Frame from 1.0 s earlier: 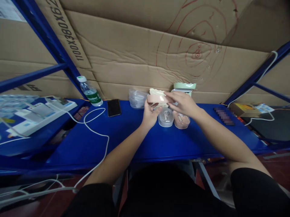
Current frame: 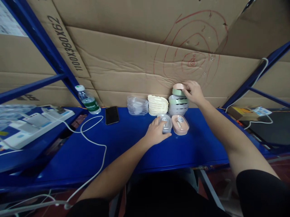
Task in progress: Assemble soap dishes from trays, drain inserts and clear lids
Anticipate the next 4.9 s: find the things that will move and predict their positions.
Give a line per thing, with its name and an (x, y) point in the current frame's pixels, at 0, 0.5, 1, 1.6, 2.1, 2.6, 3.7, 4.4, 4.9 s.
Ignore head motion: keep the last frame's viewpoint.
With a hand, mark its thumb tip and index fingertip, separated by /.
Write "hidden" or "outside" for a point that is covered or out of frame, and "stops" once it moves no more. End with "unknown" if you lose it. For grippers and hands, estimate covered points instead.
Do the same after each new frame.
pink drain insert: (179, 86) (178, 88) (177, 85) (200, 101) (191, 109) (196, 111) stops
green drain insert: (179, 92) (179, 93) (179, 90) (199, 106) (189, 114) (194, 115) stops
clear plastic lid: (165, 122) (165, 122) (165, 123) (164, 122) (162, 121) (163, 121) (161, 120) stops
grey drain insert: (166, 126) (166, 127) (166, 126) (165, 125) (163, 125) (166, 124) (168, 119) (166, 117) (167, 114)
cream scalloped tray: hidden hidden hidden hidden hidden hidden (176, 118) (193, 108) (195, 107)
left hand: (170, 135)/(166, 123) (170, 136)/(166, 122) (170, 136)/(166, 123) (169, 133)/(164, 123) (164, 132)/(162, 120) (163, 128)/(161, 118) (172, 131)/(164, 112) (169, 127)/(162, 114) (172, 128)/(158, 108)
right hand: (183, 90)/(181, 84) (181, 98)/(178, 85) (181, 94)/(178, 81) (200, 109)/(202, 100) (191, 117)/(191, 112) (179, 115)/(181, 107) (178, 122)/(172, 111) (198, 110)/(195, 108) (171, 121)/(169, 115)

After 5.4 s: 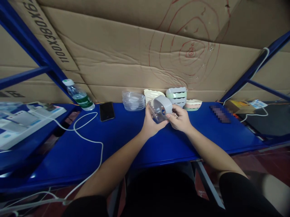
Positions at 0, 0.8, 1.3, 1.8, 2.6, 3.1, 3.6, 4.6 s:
clear plastic lid: (156, 112) (155, 111) (158, 112) (129, 93) (131, 94) (139, 94) stops
grey drain insert: (164, 105) (187, 74) (204, 91) (203, 94) (194, 98) (206, 90) (209, 87) (193, 101)
cream scalloped tray: (194, 101) (194, 101) (194, 101) (194, 101) (195, 95) (214, 88) (184, 90) (157, 92)
left hand: (168, 121)/(152, 101) (167, 119)/(151, 103) (168, 121)/(153, 103) (143, 96)/(113, 81) (134, 92)/(116, 86) (150, 95)/(140, 83) (181, 100)/(177, 91) (152, 96)/(151, 88)
right hand: (165, 115)/(165, 109) (192, 80)/(190, 72) (205, 97)/(208, 94) (198, 101)/(203, 102) (195, 105)/(198, 103) (205, 102)/(209, 98) (196, 97)/(199, 97) (192, 104)/(193, 99)

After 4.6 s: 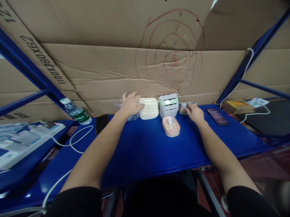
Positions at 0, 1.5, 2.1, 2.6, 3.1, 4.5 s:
clear plastic lid: (171, 124) (160, 125) (151, 120) (139, 113) (125, 105) (125, 105)
pink drain insert: (171, 127) (158, 134) (157, 134) (157, 133) (158, 132) (159, 120)
cream scalloped tray: hidden (158, 142) (157, 142) (155, 141) (156, 140) (156, 126)
left hand: (144, 105)/(143, 97) (157, 145)/(154, 118) (141, 114)/(140, 109) unknown
right hand: (186, 109)/(187, 103) (167, 130)/(162, 121) (164, 129)/(168, 109) (160, 146)/(153, 133) (161, 142)/(154, 132) (165, 130)/(163, 121)

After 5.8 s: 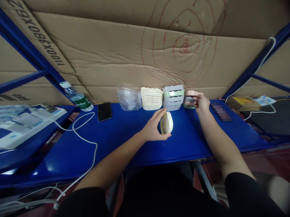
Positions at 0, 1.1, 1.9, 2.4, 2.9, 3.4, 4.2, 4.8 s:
cream scalloped tray: (167, 123) (154, 91) (151, 89) (151, 89) (151, 89) (151, 89) (151, 89) (153, 86)
left hand: (169, 135)/(168, 109) (155, 88)/(158, 81) (153, 122)/(153, 120) (155, 124)/(155, 114) (155, 124)/(157, 119) (155, 124)/(156, 114) (152, 101)/(152, 95) (148, 91)/(148, 90)
right hand: (198, 94)/(198, 96) (200, 95)/(201, 99) (173, 112)/(176, 115) (166, 120)/(165, 113) (163, 122)/(163, 118) (165, 120)/(163, 115) (166, 117)/(165, 114) (167, 117)/(165, 114)

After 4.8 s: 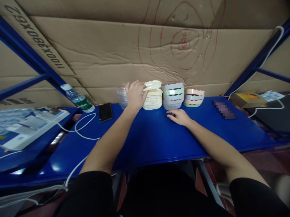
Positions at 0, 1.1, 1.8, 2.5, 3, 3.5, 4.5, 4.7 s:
pink drain insert: (195, 92) (195, 92) (192, 92) (195, 84) (170, 123) (163, 117) (163, 125) (163, 126)
cream scalloped tray: (152, 85) (164, 129) (165, 128) (165, 127) (163, 134) stops
left hand: (147, 90)/(147, 89) (162, 140)/(161, 118) (163, 139)/(162, 118) (163, 139)/(162, 118) (168, 135)/(161, 107) (164, 128)/(155, 107) (156, 137)/(159, 117) (156, 138)/(160, 118)
right hand: (167, 116)/(166, 113) (167, 122)/(170, 124) (190, 92)/(190, 91) (194, 86)/(197, 84) (163, 117)/(170, 112) (168, 130)/(164, 107) (169, 137)/(161, 115) (169, 139)/(160, 117)

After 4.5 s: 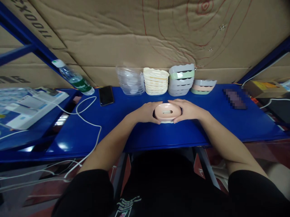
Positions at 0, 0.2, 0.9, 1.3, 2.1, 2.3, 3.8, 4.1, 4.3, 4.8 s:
clear plastic lid: (130, 74) (130, 74) (130, 74) (132, 75) (132, 75) (130, 70) (165, 109) stops
left hand: (160, 124)/(164, 103) (160, 124)/(164, 105) (156, 123)/(158, 102) (136, 76)/(132, 70) (134, 77)/(126, 75) (129, 73)/(122, 70) (161, 122)/(162, 99) (160, 121)/(162, 100) stops
right hand: (173, 124)/(166, 101) (173, 126)/(164, 104) (169, 125)/(162, 103) (169, 126)/(163, 104) (169, 125)/(163, 104) (170, 126)/(162, 104) (166, 121)/(161, 103) stops

